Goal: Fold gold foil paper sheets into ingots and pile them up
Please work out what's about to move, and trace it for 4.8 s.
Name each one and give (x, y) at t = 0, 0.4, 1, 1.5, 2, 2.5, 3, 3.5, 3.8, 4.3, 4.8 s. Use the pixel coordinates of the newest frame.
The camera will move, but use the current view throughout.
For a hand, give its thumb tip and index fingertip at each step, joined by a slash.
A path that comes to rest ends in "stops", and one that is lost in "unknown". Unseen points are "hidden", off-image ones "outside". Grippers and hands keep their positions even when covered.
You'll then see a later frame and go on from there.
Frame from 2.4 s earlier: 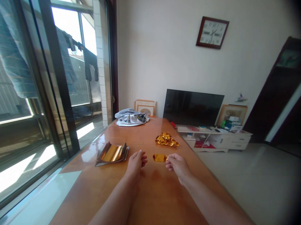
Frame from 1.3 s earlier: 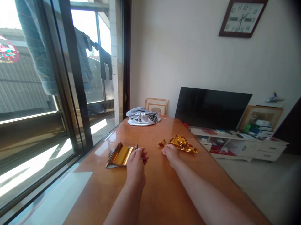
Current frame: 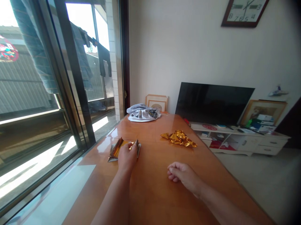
gold foil sheet with white back: (120, 146) (126, 146) (128, 146) (127, 144) (127, 143) (146, 135) (183, 162) (184, 160) (186, 160) (183, 162) (177, 169)
left hand: (136, 145)/(136, 147) (135, 149)/(136, 153) (133, 151)/(132, 154) (130, 150)/(130, 152) (129, 149)/(128, 149) (145, 143)/(143, 143) (175, 176)/(176, 179) (174, 170)/(175, 172) (178, 169)/(180, 170) (192, 181)/(185, 172) (174, 161)/(168, 155)
right hand: (170, 169)/(169, 171) (184, 170)/(181, 175) (184, 170)/(182, 175) (184, 170)/(183, 177) (184, 171)/(182, 176) (187, 171)/(185, 174) (197, 160)/(194, 164) (196, 162)/(194, 166) (189, 162)/(183, 172) (188, 167)/(188, 173) (190, 188)/(185, 187)

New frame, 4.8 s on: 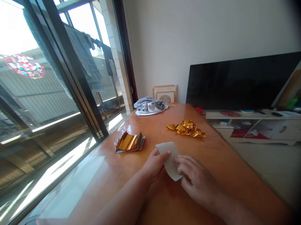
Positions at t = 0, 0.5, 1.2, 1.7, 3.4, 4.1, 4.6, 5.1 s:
gold foil sheet with white back: (170, 160) (176, 164) (180, 160) (178, 161) (180, 159) stops
left hand: (172, 152)/(168, 146) (175, 158)/(167, 142) (172, 172)/(175, 173) (171, 174)/(171, 176) (185, 180)/(190, 186) (173, 168)/(175, 165) (174, 165)/(173, 168) (173, 165)/(172, 167)
right hand: (190, 179)/(183, 178) (188, 179)/(185, 182) (187, 175)/(185, 176) (193, 180)/(192, 181) (191, 170)/(196, 174) (191, 166)/(196, 172) stops

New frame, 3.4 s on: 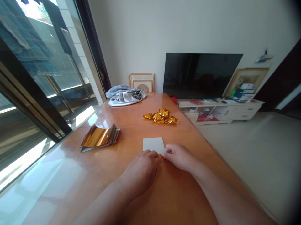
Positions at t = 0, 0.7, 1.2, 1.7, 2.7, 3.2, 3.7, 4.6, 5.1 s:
left hand: (158, 166)/(162, 170) (147, 157)/(149, 153) (148, 154)/(148, 157) (148, 154)/(147, 156) (147, 155)/(147, 156) (154, 158)/(160, 156) (158, 160)/(161, 162) (158, 161)/(159, 162) (158, 163)/(160, 162)
right hand: (164, 155)/(168, 158) (164, 152)/(168, 156) (165, 150)/(168, 156) (165, 152)/(169, 156) (165, 152)/(168, 156) (165, 153)/(169, 154) (167, 152)/(171, 153) (167, 168)/(165, 156) (166, 169)/(165, 159)

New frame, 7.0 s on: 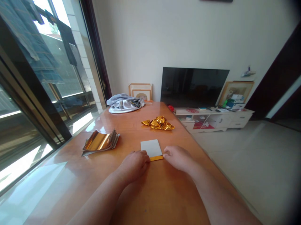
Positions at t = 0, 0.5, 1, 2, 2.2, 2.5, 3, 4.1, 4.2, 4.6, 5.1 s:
gold foil sheet with white back: (151, 150) (155, 147) (154, 147) (149, 141) (149, 148) (151, 149) (149, 151) stops
left hand: (147, 163)/(147, 169) (147, 160)/(149, 159) (148, 156)/(151, 152) (151, 150)/(144, 144) (149, 157)/(145, 144) (144, 161)/(147, 162) (144, 164)/(147, 163) (142, 160)/(138, 163) (142, 160)/(138, 163) (142, 161)/(138, 163) (142, 159)/(143, 158)
right hand: (166, 155)/(167, 158) (162, 154)/(163, 156) (160, 153)/(163, 156) (157, 154)/(156, 157) (161, 154)/(160, 156) (163, 159)/(161, 160) (160, 157)/(163, 163) (159, 156)/(164, 160) stops

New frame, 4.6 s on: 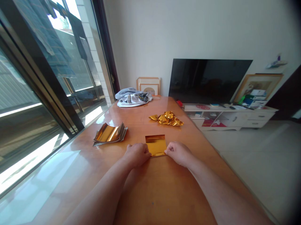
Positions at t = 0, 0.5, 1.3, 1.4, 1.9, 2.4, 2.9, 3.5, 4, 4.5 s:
left hand: (149, 154)/(145, 156) (149, 153)/(150, 152) (158, 158)/(162, 157) (158, 158)/(162, 157) (156, 158)/(157, 159) (143, 158)/(150, 162) (157, 162)/(157, 163) (156, 163)/(156, 166) (152, 165)/(154, 166) (154, 168)/(154, 164)
right hand: (166, 151)/(170, 154) (167, 151)/(170, 154) (169, 150)/(166, 149) (164, 157)/(161, 148) (160, 166)/(163, 151) (161, 167)/(163, 152) (161, 166)/(163, 151) (167, 149)/(162, 144) (156, 168)/(157, 154) (155, 168)/(159, 155)

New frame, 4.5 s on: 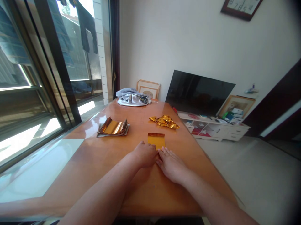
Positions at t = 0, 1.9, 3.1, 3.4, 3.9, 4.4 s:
gold foil sheet with white back: (156, 142) (157, 144) (161, 138) (153, 133) (160, 138) (162, 144)
right hand: (157, 159)/(159, 150) (164, 153)/(161, 149) (165, 147)/(164, 141) (163, 149)/(160, 143) (165, 137)/(161, 139) (169, 132)/(163, 134)

